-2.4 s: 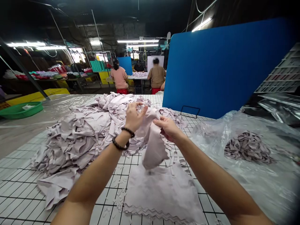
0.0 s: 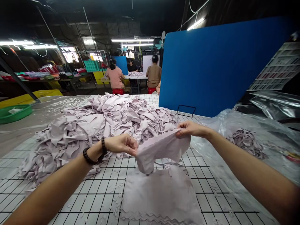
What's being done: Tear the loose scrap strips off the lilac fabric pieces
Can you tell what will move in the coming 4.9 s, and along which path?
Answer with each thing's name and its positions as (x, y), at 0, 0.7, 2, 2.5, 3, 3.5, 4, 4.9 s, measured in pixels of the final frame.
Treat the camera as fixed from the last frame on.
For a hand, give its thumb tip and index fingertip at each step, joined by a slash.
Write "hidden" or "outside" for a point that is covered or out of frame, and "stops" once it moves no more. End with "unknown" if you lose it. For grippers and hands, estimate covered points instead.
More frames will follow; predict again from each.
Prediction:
lilac camisole with scalloped hem: (162, 149) (155, 138) (159, 187) (160, 196) (166, 194) (164, 191) (165, 193) (165, 194)
left hand: (136, 155)/(137, 155) (135, 126)/(129, 127) (127, 202)/(130, 200) (130, 210)/(130, 207) (172, 180)/(172, 175) (170, 175)/(172, 173) (170, 176)/(174, 174) (167, 165)/(169, 170)
right hand: (178, 135)/(179, 133) (179, 128)/(180, 129) (199, 208)/(196, 209) (204, 220)/(195, 214) (154, 158)/(154, 157) (169, 137)/(170, 136) (179, 138)/(178, 130) (168, 163)/(170, 165)

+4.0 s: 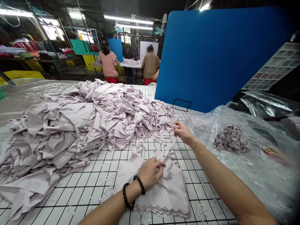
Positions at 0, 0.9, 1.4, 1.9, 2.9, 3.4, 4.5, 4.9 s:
lilac camisole with scalloped hem: (157, 186) (157, 187) (156, 189) (155, 191) (155, 192) (155, 189) (153, 189) (153, 190)
left hand: (163, 169)/(166, 167) (161, 159)/(162, 163) (165, 178)/(159, 173) (166, 175)/(157, 176) (166, 176)/(158, 176) (166, 181)/(159, 170) (142, 159)/(145, 161) (143, 161)/(145, 164)
right hand: (174, 132)/(174, 124) (162, 157)/(163, 159) (165, 170)/(164, 173) (163, 171)/(164, 174) (166, 175)/(167, 177) (168, 149)/(169, 147) (139, 142)/(137, 139) (133, 152)/(133, 150)

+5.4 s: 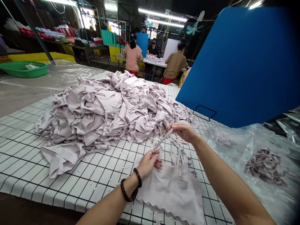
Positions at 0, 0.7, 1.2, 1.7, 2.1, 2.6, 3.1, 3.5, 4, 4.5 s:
lilac camisole with scalloped hem: (169, 187) (167, 191) (167, 192) (164, 192) (166, 194) (166, 194) (167, 193) stops
left hand: (158, 154)/(158, 154) (153, 148)/(157, 149) (153, 146)/(159, 147) (156, 173)/(151, 166) (157, 171)/(152, 169) (158, 171)/(151, 168) (157, 172)/(151, 168) (157, 172)/(151, 169) (157, 169)/(151, 169) (157, 172)/(152, 169)
right hand: (172, 128)/(171, 130) (156, 164)/(150, 160) (155, 162)/(158, 163) (153, 162)/(157, 161) (154, 164)/(157, 165) (154, 166)/(157, 166) stops

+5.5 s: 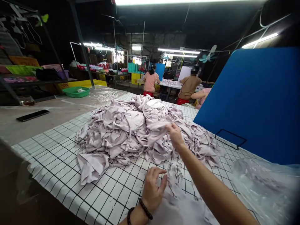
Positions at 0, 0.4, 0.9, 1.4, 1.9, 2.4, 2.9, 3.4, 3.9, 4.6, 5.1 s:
lilac camisole with scalloped hem: (158, 130) (196, 153) (206, 158) (209, 165) (202, 173) (203, 181) (200, 176) (208, 147) (199, 211) (195, 224) (204, 223)
left hand: (165, 176)/(167, 173) (184, 162)/(182, 152) (181, 147)/(178, 151) (177, 142)/(169, 145) (175, 137)/(167, 139) (170, 147)/(163, 144) (166, 151)/(161, 144) (181, 133)/(180, 132) (159, 204)/(164, 201) (153, 223)/(159, 220) outside
right hand: (166, 124)/(164, 126) (208, 133)/(205, 135) (242, 140)/(238, 142) (253, 157)/(255, 158) (243, 176)/(244, 173) (247, 189)/(247, 187) (241, 171)/(242, 166) (241, 153)/(239, 152) outside outside (240, 224)/(229, 213)

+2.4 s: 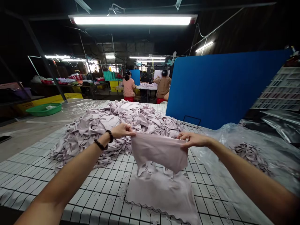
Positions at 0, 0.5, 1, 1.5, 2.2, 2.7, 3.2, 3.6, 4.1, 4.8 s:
lilac camisole with scalloped hem: (159, 152) (159, 149) (166, 130) (163, 175) (162, 185) (165, 180) (160, 189) (161, 184) (162, 184) (165, 182)
left hand: (135, 135)/(132, 135) (134, 140)/(132, 136) (147, 124)/(147, 124) (134, 181)/(139, 178) (131, 196)/(136, 193) (162, 186)/(167, 182) (183, 180)/(184, 177) (183, 180)/(183, 177) (180, 174)/(181, 175) (178, 168)/(179, 175)
right hand: (182, 147)/(185, 147) (179, 137)/(183, 135) (185, 128)/(184, 127) (200, 204)/(188, 192) (205, 223)/(191, 209) (186, 172)/(181, 169) (175, 154)/(175, 152) (174, 144)/(175, 148) (177, 135)/(175, 136) (180, 165)/(173, 159)

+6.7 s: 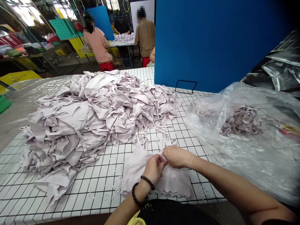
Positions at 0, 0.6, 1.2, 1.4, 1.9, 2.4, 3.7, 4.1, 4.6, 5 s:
lilac camisole with scalloped hem: (157, 174) (156, 174) (156, 173) (156, 171) (151, 172) (153, 172) (156, 176) (157, 178) stops
left hand: (168, 161)/(164, 164) (152, 158)/(151, 157) (140, 156)/(141, 148) (140, 156)/(141, 149) (140, 155)/(141, 148) (130, 151)/(144, 150) (143, 162)/(142, 160) stops
right hand: (170, 160)/(168, 160) (140, 140)/(142, 144) (134, 135)/(139, 136) (134, 136)/(137, 135) (133, 121)/(135, 123) (143, 148)/(137, 149) (143, 155)/(144, 157) (143, 156)/(143, 159) (142, 158)/(143, 160) (145, 159)/(146, 160)

